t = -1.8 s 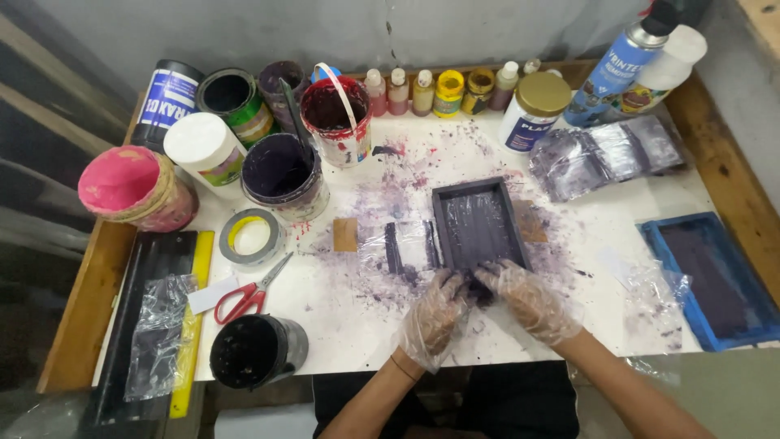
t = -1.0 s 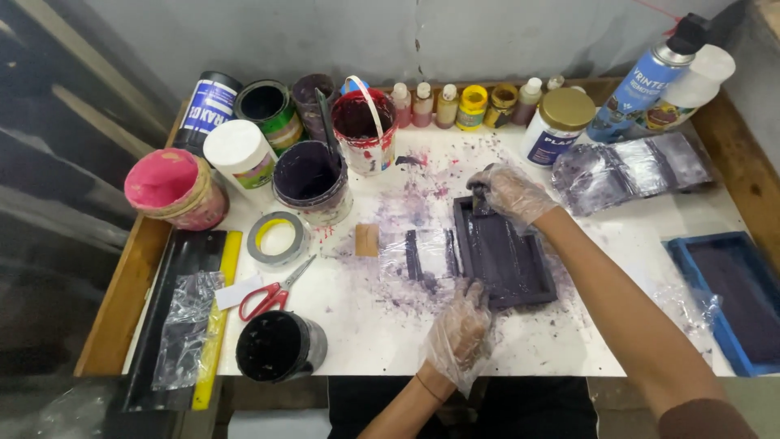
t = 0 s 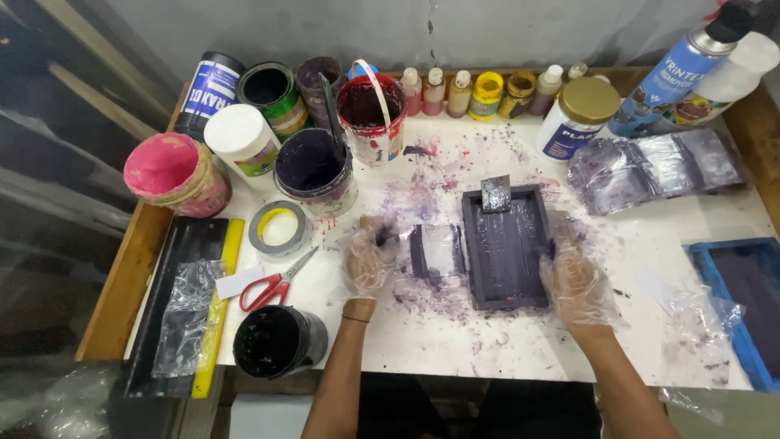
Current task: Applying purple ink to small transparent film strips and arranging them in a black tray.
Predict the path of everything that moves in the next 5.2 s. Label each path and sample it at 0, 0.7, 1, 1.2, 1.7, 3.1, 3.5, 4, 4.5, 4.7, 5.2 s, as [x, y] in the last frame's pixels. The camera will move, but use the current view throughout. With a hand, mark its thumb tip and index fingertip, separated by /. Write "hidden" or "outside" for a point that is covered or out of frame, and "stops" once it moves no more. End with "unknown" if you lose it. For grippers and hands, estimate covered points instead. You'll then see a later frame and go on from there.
small black screen-printing frame (tray): [508, 249] [541, 242] [565, 236] [550, 225] [486, 177] [485, 163] stops
small ink-covered squeegee: [496, 194] [531, 183] [546, 180] [517, 175] [440, 168] [434, 160] stops
film strip printed with purple bands: [433, 251] [433, 251] [433, 251] [433, 251] [433, 251] [480, 258] [614, 229] [669, 165] [644, 175] [640, 178] [633, 174]
left hand: [397, 231]/[394, 221] [386, 234]/[379, 214] [383, 232]/[384, 222] [380, 235]/[388, 216] [393, 255]/[390, 223] [400, 251]/[382, 220] [523, 222]/[518, 188] [611, 157]/[612, 141] [624, 152]/[619, 141] [630, 151]/[620, 153] [590, 210]/[610, 165]
right hand: [541, 264]/[555, 256] [572, 250]/[579, 241] [606, 238]/[612, 229] [590, 212]/[590, 200] [513, 139]/[517, 140] [556, 239]/[553, 225] [732, 214]/[727, 206] outside [750, 142]/[756, 128] outside outside

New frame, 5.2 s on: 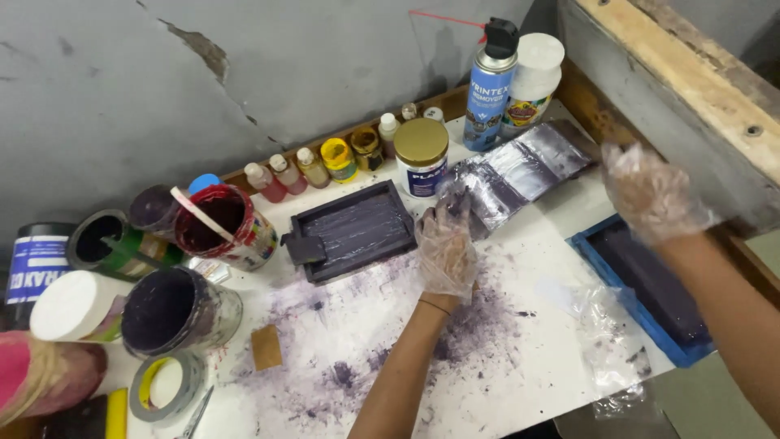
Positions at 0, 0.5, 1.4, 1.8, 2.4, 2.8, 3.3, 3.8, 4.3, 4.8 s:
stack of clear film strips: [210, 270] hidden hidden hidden hidden hidden [254, 274] [242, 330] [322, 338] [375, 344]
left hand: [468, 241]/[464, 196] [390, 307]/[380, 296] [286, 333]/[320, 311] [286, 339]/[324, 326] [310, 343]/[309, 328] [346, 339]/[318, 346] [313, 357]/[288, 351] [254, 389]/[239, 359] [305, 342]/[292, 335] [330, 371]/[341, 370]
right hand: [648, 204]/[618, 201] [485, 280]/[493, 274] [267, 347]/[273, 337] [235, 290]/[214, 289] [232, 279]/[221, 273] [229, 271]/[226, 267] [225, 272]/[242, 274] [262, 340]/[267, 333] [341, 347]/[337, 312] [400, 325]/[398, 291]

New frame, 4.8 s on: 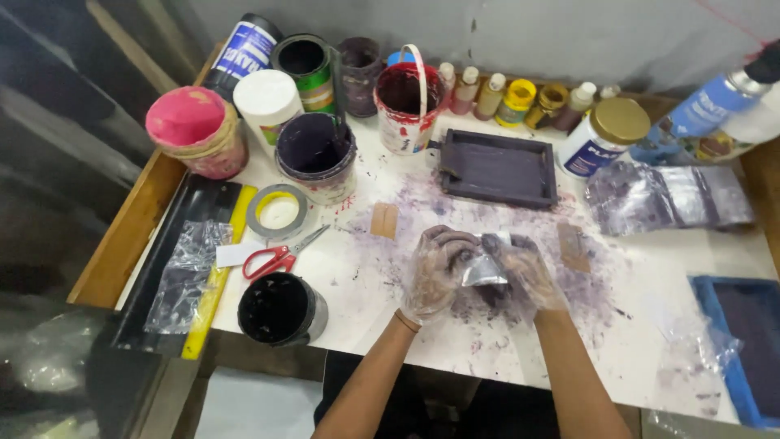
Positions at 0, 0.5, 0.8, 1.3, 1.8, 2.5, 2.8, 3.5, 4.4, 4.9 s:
stack of clear film strips: [485, 261] [491, 252] [488, 251] [492, 251] [508, 244] [524, 236] [480, 218] [467, 231] [453, 243] [395, 206]
purple-smudged plastic wrapper: hidden hidden hidden hidden hidden hidden [495, 193] [497, 179] [381, 216] [166, 220]
left hand: [472, 251]/[482, 255] [494, 276]/[491, 242] [484, 272]/[482, 253] [484, 273]/[482, 265] [493, 266]/[485, 266] [466, 235]/[462, 210] [451, 242]/[449, 227] [462, 247]/[450, 225] [449, 237]/[447, 229] [375, 243]/[362, 244]
right hand: [491, 265]/[495, 240] [493, 256]/[504, 250] [488, 254]/[498, 247] [481, 247]/[490, 236] [502, 230]/[509, 215] [530, 225]/[529, 200] [509, 208]/[515, 192] [513, 172]/[517, 167] [391, 202]/[361, 194] [178, 245]/[150, 215]

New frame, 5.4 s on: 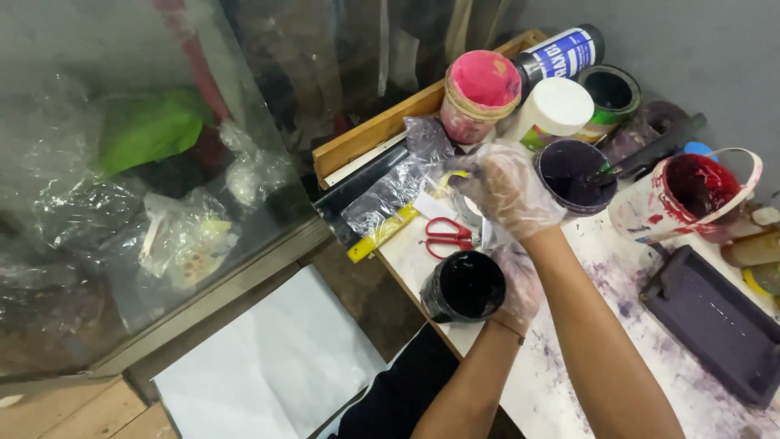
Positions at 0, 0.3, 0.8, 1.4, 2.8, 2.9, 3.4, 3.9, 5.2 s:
stack of clear film strips: [541, 238] [506, 210] [556, 206] [514, 162] [456, 194] [455, 196] [474, 200] [448, 209] [452, 207]
single clear film strip: hidden hidden hidden hidden hidden hidden hidden [507, 209] [515, 227]
left hand: [513, 248]/[505, 243] [502, 236]/[504, 221] [548, 214]/[555, 202] [505, 170]/[508, 153] [449, 198]/[431, 177] [447, 193]/[428, 178] [494, 202]/[487, 153] [481, 220]/[492, 193] [434, 174]/[438, 171]
right hand: [448, 178]/[458, 158] [531, 226]/[520, 207] [549, 251]/[545, 240] [495, 178]/[514, 161] [479, 195]/[489, 178] [472, 204]/[481, 191] [504, 192]/[500, 188] [539, 205]/[540, 206] [590, 250]/[594, 251]

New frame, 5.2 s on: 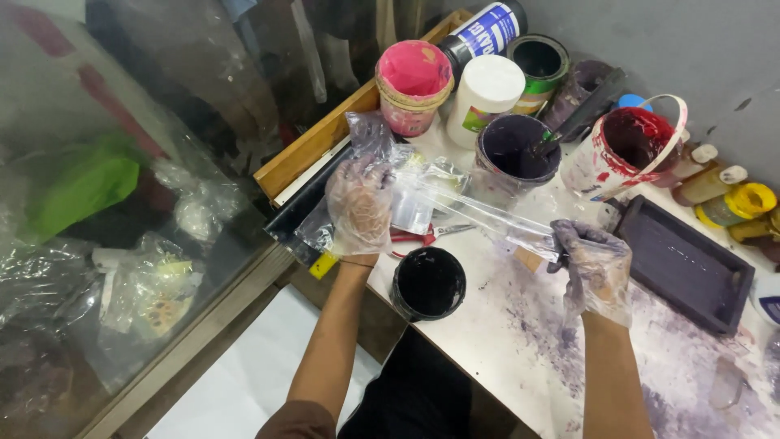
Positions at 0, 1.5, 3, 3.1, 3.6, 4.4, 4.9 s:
single clear film strip: [478, 213] [501, 238] [743, 352] [743, 353] [779, 381] outside outside
black ink cup: [428, 283] [428, 283] [428, 283] [428, 283] [428, 283] [428, 283] [429, 261]
left hand: [388, 174]/[392, 171] [402, 186]/[403, 173] [508, 261]/[501, 253] [521, 260]/[510, 256] [726, 286]/[718, 265] [561, 296]/[571, 259] [544, 282]/[555, 248]
right hand: [554, 223]/[559, 223] [568, 252]/[575, 247] [742, 378]/[743, 369] [740, 380]/[743, 370] [730, 392]/[757, 376] [690, 391]/[705, 361] [741, 316]/[737, 322]

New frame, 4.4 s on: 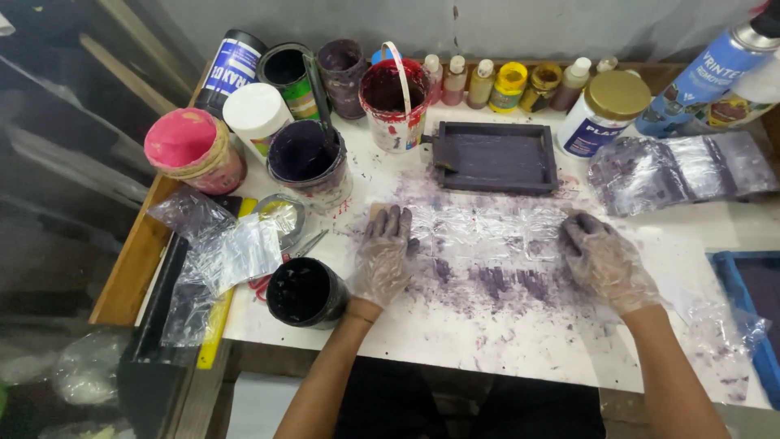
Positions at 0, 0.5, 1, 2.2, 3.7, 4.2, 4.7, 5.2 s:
small black screen-printing frame (tray): [496, 157] [496, 157] [498, 156] [436, 229] [442, 232] stops
small ink-covered squeegee: [446, 152] [446, 152] [445, 156] [428, 178] [435, 187] [438, 260] [433, 196] [430, 182]
black ink cup: [307, 293] [290, 290] [256, 313] [250, 316] stops
left hand: [417, 246]/[407, 211] [379, 249]/[372, 216] [339, 266]/[310, 241] [380, 246]/[379, 226] [419, 291]/[405, 234] [416, 297]/[406, 235] [417, 298]/[406, 234] [416, 296]/[416, 258]
right hand: [553, 254]/[552, 224] [548, 175]/[552, 180] [543, 186]/[554, 170] [402, 299]/[411, 264] [440, 194]/[435, 185] [460, 274]/[434, 256] [439, 207]/[435, 196] [518, 213]/[509, 198]

